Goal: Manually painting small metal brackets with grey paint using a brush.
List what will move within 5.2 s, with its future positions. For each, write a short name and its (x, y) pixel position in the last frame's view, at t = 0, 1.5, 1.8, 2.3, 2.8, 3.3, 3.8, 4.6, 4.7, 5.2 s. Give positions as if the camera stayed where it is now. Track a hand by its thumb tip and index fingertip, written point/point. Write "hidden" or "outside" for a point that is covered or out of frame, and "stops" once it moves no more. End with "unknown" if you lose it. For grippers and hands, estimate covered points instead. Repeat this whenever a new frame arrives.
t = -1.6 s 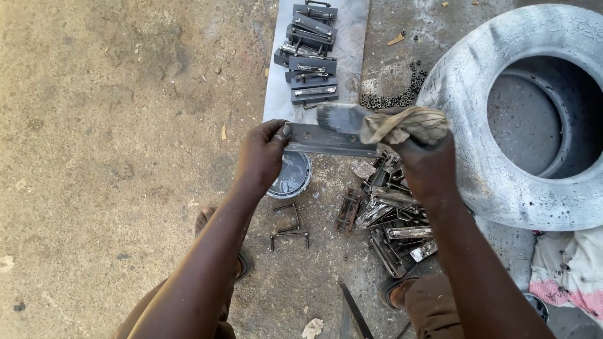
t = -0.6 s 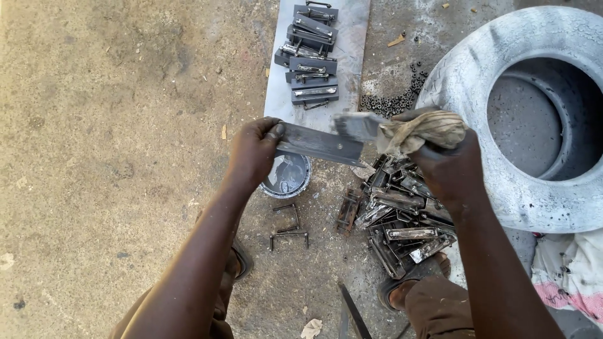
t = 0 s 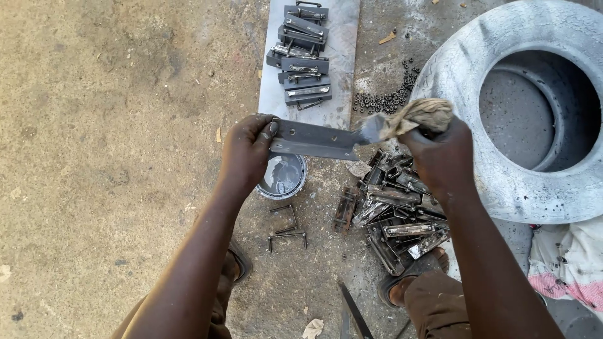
grey metal angle bracket with holes: (314, 140) (322, 133) (330, 142) (319, 150) (320, 135) (313, 135) (316, 139) (314, 122) (313, 117) (296, 109)
paintbrush with rag-wrapped handle: (400, 123) (429, 103) (367, 123) (402, 116) (382, 126) (366, 130) (350, 146) (437, 108) (428, 107) (399, 118)
left hand: (275, 127)/(281, 120) (282, 125)/(287, 118) (290, 132)/(296, 126) (293, 139)/(301, 130) (289, 129)/(294, 124) (288, 132)/(294, 125) (291, 133)/(298, 127) (277, 138)/(281, 137) (278, 142)/(284, 144) (273, 137)/(276, 143)
right hand: (400, 130)/(408, 121) (428, 106)/(441, 91) (368, 128)/(380, 114) (414, 107)/(415, 105) (389, 117)/(394, 119) (373, 127)/(375, 125) (352, 143)/(353, 139) (434, 107)/(437, 104) (427, 106)/(438, 94) (398, 122)/(402, 109)

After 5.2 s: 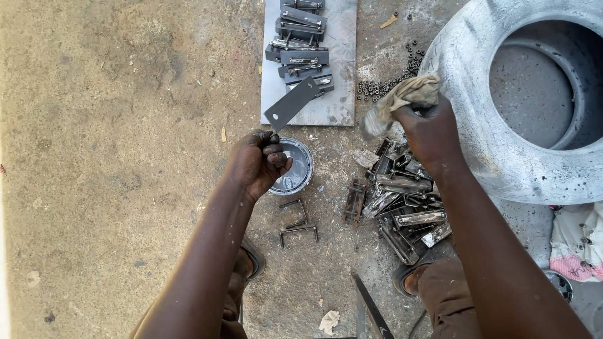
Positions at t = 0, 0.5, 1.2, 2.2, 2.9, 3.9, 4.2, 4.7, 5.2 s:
grey metal angle bracket with holes: (291, 104) (299, 157) (313, 158) (321, 171) (320, 186) (270, 145) (242, 156) (259, 143) (283, 123)
paintbrush with rag-wrapped handle: (398, 104) (315, 170) (336, 152) (380, 131) (382, 129) (372, 139) (371, 131) (314, 218) (305, 208)
left hand: (270, 134)/(274, 140) (298, 148)/(301, 153) (311, 148)/(314, 143) (293, 129)/(297, 127) (299, 143)/(306, 138) (248, 110)/(249, 111) (229, 143)/(233, 136) (247, 122)/(248, 132) (251, 115)/(259, 117)
right hand: (397, 108)/(400, 95) (321, 161)/(309, 152) (335, 147)/(334, 146) (358, 144)/(364, 115) (364, 141)/(359, 121) (362, 144)/(362, 141) (358, 135)/(368, 138) (323, 222)/(330, 224) (311, 216)/(316, 216)

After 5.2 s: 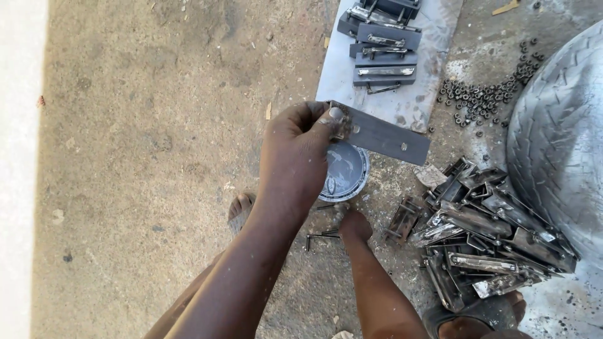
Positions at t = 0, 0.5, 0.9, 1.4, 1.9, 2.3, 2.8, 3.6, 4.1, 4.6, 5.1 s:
grey metal angle bracket with holes: (379, 134) (376, 127) (391, 135) (397, 148) (392, 153) (360, 130) (359, 86) (340, 65) (371, 88) (407, 123) (397, 121)
paintbrush with rag-wrapped handle: (341, 211) (393, 220) (602, 200) outside (527, 211) (451, 188) (367, 154) (367, 168) (521, 148) (488, 130) (504, 114)
U-shaped metal bolt clamp: (328, 215) (382, 208) (576, 184) outside (497, 210) (445, 209) hidden hidden (389, 180) stops
left hand: (337, 114)/(343, 115) (339, 92)/(341, 92) (336, 90)/(343, 94) (351, 94)/(361, 101) (358, 95)/(362, 109) (320, 97)/(324, 101) (301, 79)/(310, 76) (287, 62)/(302, 58) (322, 81)/(324, 74) (360, 109)/(360, 101) (359, 106)/(360, 98)
right hand: (346, 221)/(351, 222) (396, 248)/(404, 239) (560, 214)/(534, 195) (578, 242)/(561, 202) (482, 228)/(466, 197) (449, 211)/(449, 195) (353, 159)/(370, 151) (356, 176)/(370, 169) (530, 158)/(534, 155) (496, 140)/(503, 124) (510, 124)/(514, 112)

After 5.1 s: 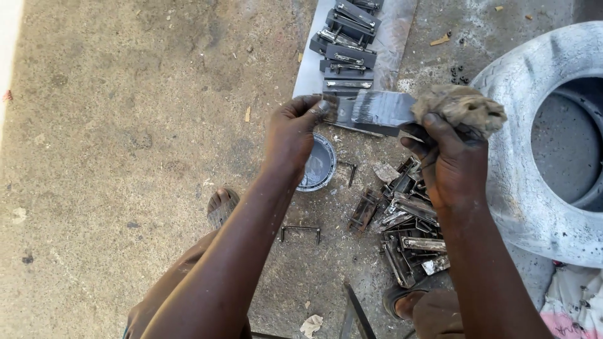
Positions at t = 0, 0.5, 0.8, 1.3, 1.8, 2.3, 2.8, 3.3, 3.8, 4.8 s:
grey metal angle bracket with holes: (356, 115) (353, 112) (350, 112) (347, 114) (346, 113) (344, 110) (375, 141) (354, 113) (348, 131) (356, 141)
paintbrush with rag-wrapped handle: (424, 109) (421, 115) (433, 113) (457, 113) (452, 111) (463, 113) (425, 116) (463, 132) (465, 146) (468, 178)
U-shaped metal bolt clamp: (351, 172) (351, 172) (351, 172) (351, 172) (351, 172) (351, 172) (351, 172) (351, 172) (354, 178) (440, 172)
left hand: (329, 102)/(329, 97) (325, 100)/(326, 96) (322, 103)/(325, 100) (307, 101)/(309, 99) (307, 98)/(310, 95) (296, 97)/(303, 94) (346, 125)/(348, 123) (318, 103)/(319, 98) (319, 108)/(322, 103) (336, 112)/(340, 112)
right hand: (427, 116)/(430, 108) (422, 113)/(426, 108) (416, 122)/(432, 103) (451, 115)/(465, 102) (447, 116)/(458, 103) (454, 117)/(477, 99) (420, 122)/(431, 105) (461, 135)/(469, 123) (365, 174)/(371, 175) (434, 184)/(445, 187)

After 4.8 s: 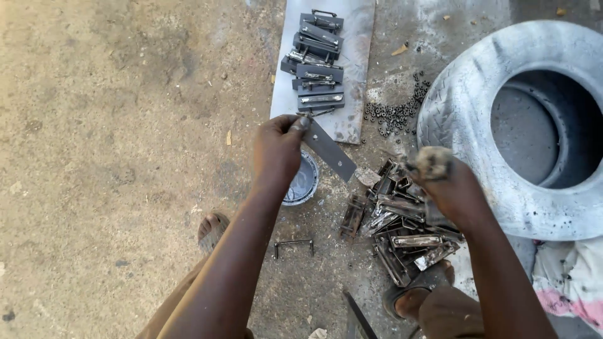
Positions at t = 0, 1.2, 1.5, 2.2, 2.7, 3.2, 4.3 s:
grey metal angle bracket with holes: (328, 149) (336, 153) (340, 153) (336, 166) (341, 166) (303, 149) (329, 151)
paintbrush with rag-wrapped handle: (433, 169) (392, 169) (396, 166) (369, 169) (369, 169) (320, 238) (412, 189)
U-shaped metal bolt clamp: (407, 168) (360, 165) (362, 165) (350, 171) (344, 171) (301, 159) (323, 161)
left hand: (306, 124)/(310, 124) (315, 129)/(318, 128) (319, 130)/(322, 130) (330, 138)/(330, 139) (327, 136)/(330, 141) (283, 118)/(290, 125) (314, 122)/(321, 122)
right hand: (405, 179)/(416, 181) (371, 170)/(374, 173) (373, 172)/(377, 177) (361, 179)/(367, 165) (356, 177)/(371, 162) (336, 242)/(336, 244) (405, 205)/(407, 202)

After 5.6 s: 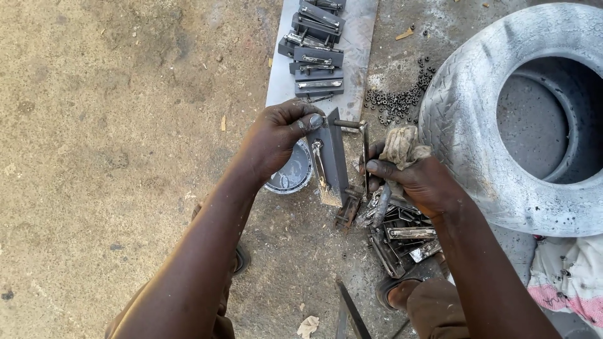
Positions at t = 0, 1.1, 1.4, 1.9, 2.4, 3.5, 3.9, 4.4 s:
grey metal angle bracket with holes: (330, 158) (329, 161) (327, 159) hidden hidden (294, 125) (284, 121) (281, 120)
paintbrush with rag-wrapped handle: (396, 164) (350, 168) (351, 168) (344, 188) (346, 189) (395, 138) (376, 152) (375, 144)
U-shaped metal bolt clamp: (319, 165) (328, 157) (327, 160) hidden hidden (293, 126) (284, 121) (284, 120)
U-shaped metal bolt clamp: (365, 155) (333, 137) (330, 142) hidden hidden (277, 123) (261, 124) (263, 125)
left hand: (320, 119)/(327, 121) (317, 130)/(323, 134) (315, 137)/(315, 139) (319, 189)/(330, 171) (319, 181)/(334, 175) (303, 126)/(295, 147) (298, 120)/(293, 143) (299, 114)/(295, 140)
right hand: (367, 164)/(366, 158) (339, 182)/(360, 147) (346, 188)/(361, 148) (368, 183)/(350, 166) (371, 187)/(349, 167) (393, 132)/(386, 127) (373, 147)/(372, 140) (368, 142)/(370, 133)

